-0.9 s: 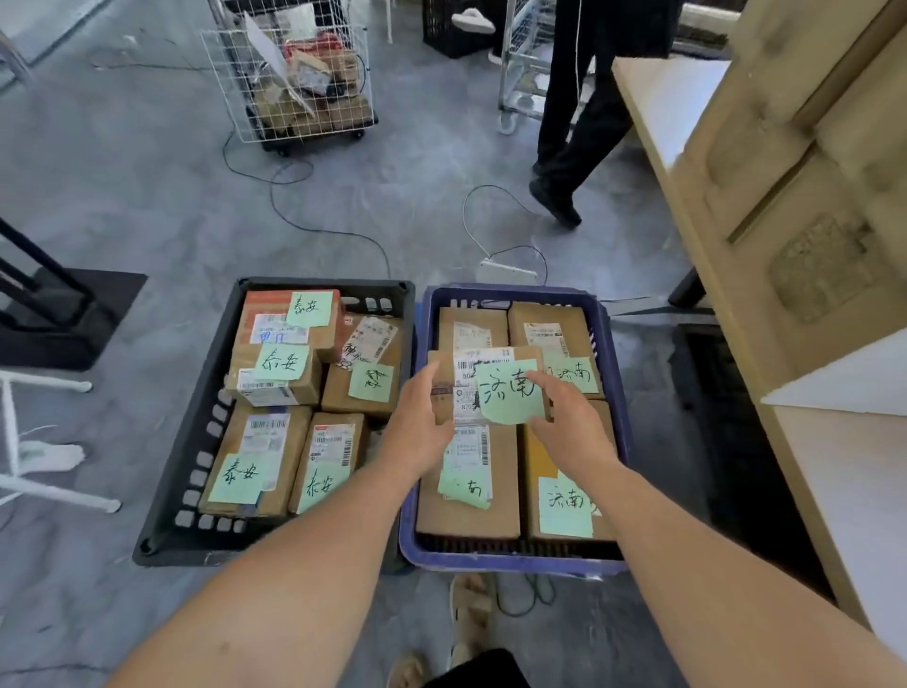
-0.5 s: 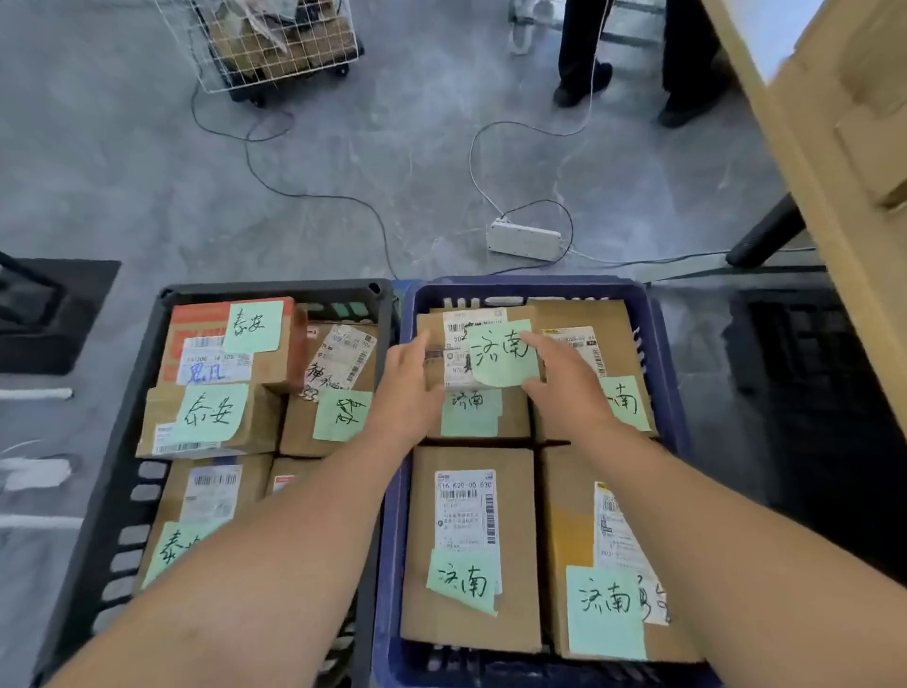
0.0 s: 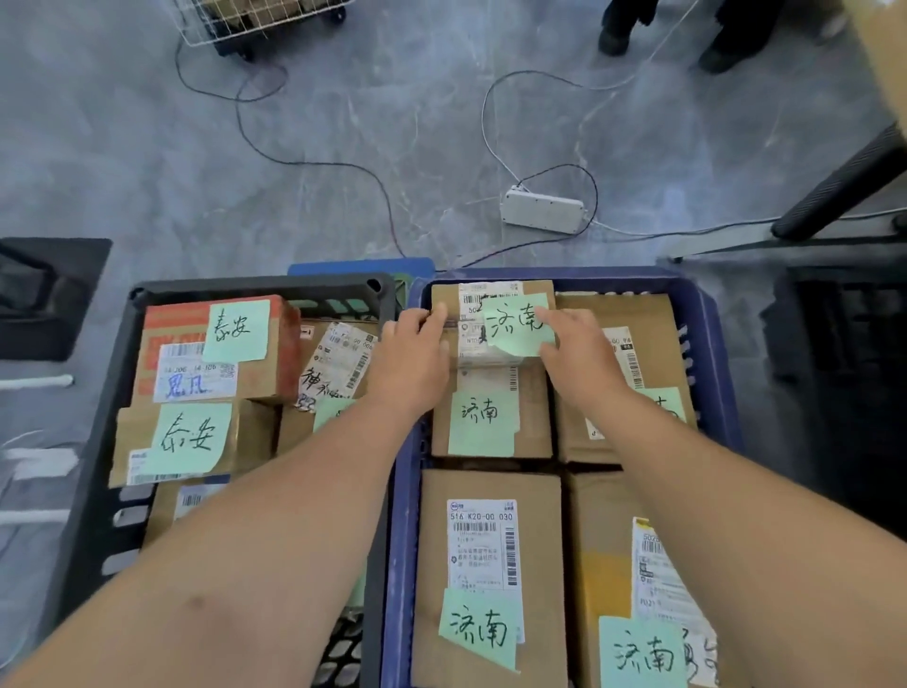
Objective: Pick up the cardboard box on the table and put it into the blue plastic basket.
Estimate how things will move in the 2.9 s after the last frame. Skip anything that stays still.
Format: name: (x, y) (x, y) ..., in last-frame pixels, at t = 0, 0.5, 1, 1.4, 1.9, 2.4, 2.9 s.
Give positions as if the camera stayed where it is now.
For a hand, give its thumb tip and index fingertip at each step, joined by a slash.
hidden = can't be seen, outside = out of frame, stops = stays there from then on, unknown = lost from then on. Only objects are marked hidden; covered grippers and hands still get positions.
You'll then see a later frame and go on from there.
left hand: (440, 335)/(434, 294) (267, 419)/(238, 363) (161, 453)/(126, 395) (146, 450)/(111, 389) (216, 603)/(190, 532) (235, 582)/(228, 504) (489, 633)/(484, 539)
right hand: (551, 340)/(538, 303) (400, 399)/(402, 362) (191, 453)/(200, 383) (176, 454)/(204, 385) (279, 601)/(275, 529) (289, 566)/(311, 492) (548, 598)/(565, 525)

